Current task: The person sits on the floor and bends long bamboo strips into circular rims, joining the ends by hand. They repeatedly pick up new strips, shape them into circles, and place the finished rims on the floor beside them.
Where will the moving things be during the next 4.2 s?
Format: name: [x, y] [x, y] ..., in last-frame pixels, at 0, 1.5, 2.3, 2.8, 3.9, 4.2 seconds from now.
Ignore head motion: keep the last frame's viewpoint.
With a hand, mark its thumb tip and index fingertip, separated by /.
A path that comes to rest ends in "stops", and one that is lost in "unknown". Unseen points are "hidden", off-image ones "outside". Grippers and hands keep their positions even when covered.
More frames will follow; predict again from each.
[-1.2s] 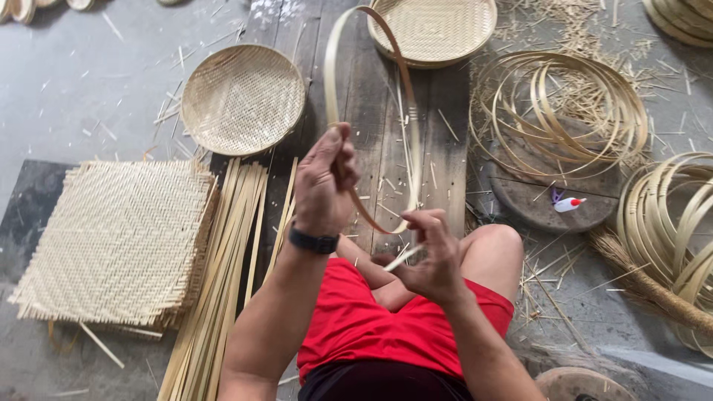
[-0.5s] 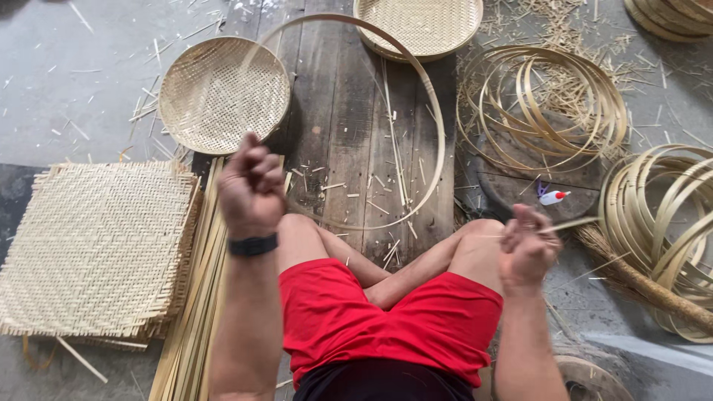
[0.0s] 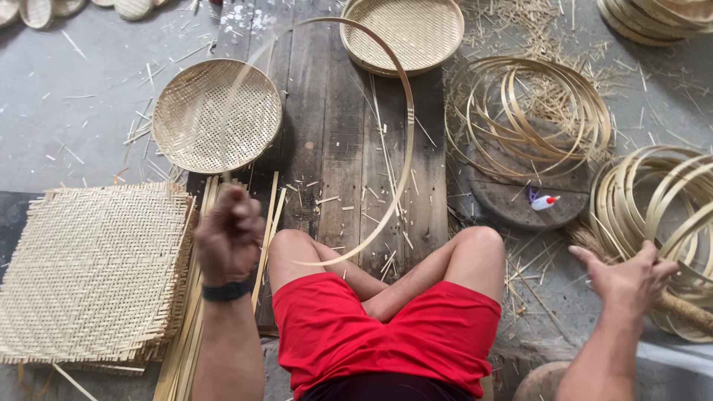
bamboo strip hoop: [317, 139] [429, 205] [398, 223] [449, 249] [467, 259] [372, 208]
thin bamboo binding strip: hidden [421, 253] [409, 241] hidden hidden hidden
left hand: [228, 191]/[240, 189] [381, 256]/[387, 259] [397, 261]/[401, 255] [408, 302]/[413, 300] [400, 297]/[399, 299] [366, 262]/[370, 258]
right hand: [610, 223]/[625, 232] [411, 247]/[410, 242] [403, 234]/[405, 240] [401, 231]/[398, 236] [377, 237]/[379, 250] [380, 259]/[384, 238]

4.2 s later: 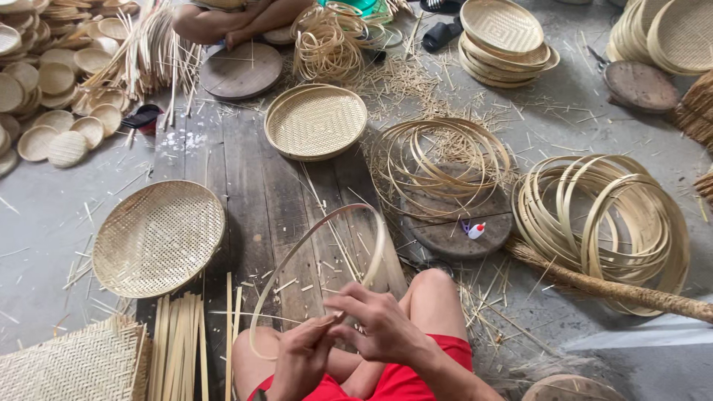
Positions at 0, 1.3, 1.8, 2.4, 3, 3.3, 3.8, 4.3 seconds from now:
bamboo strip hoop: [320, 278] [329, 262] [359, 265] [332, 295] [292, 245] [375, 343] [364, 343] [268, 335]
left hand: [331, 333]/[334, 328] [306, 326]/[316, 332] [326, 346]/[332, 333] [298, 342]/[289, 326] [274, 356]/[271, 356] [311, 334]/[315, 330] [317, 318]/[314, 316] [326, 293]/[334, 288]
right hand: [336, 326]/[334, 304] [338, 356]/[336, 356] [322, 325]/[315, 321] [312, 321]/[306, 323] [265, 350]/[264, 354] [301, 332]/[304, 333] [303, 309]/[302, 298] [331, 307]/[324, 305]

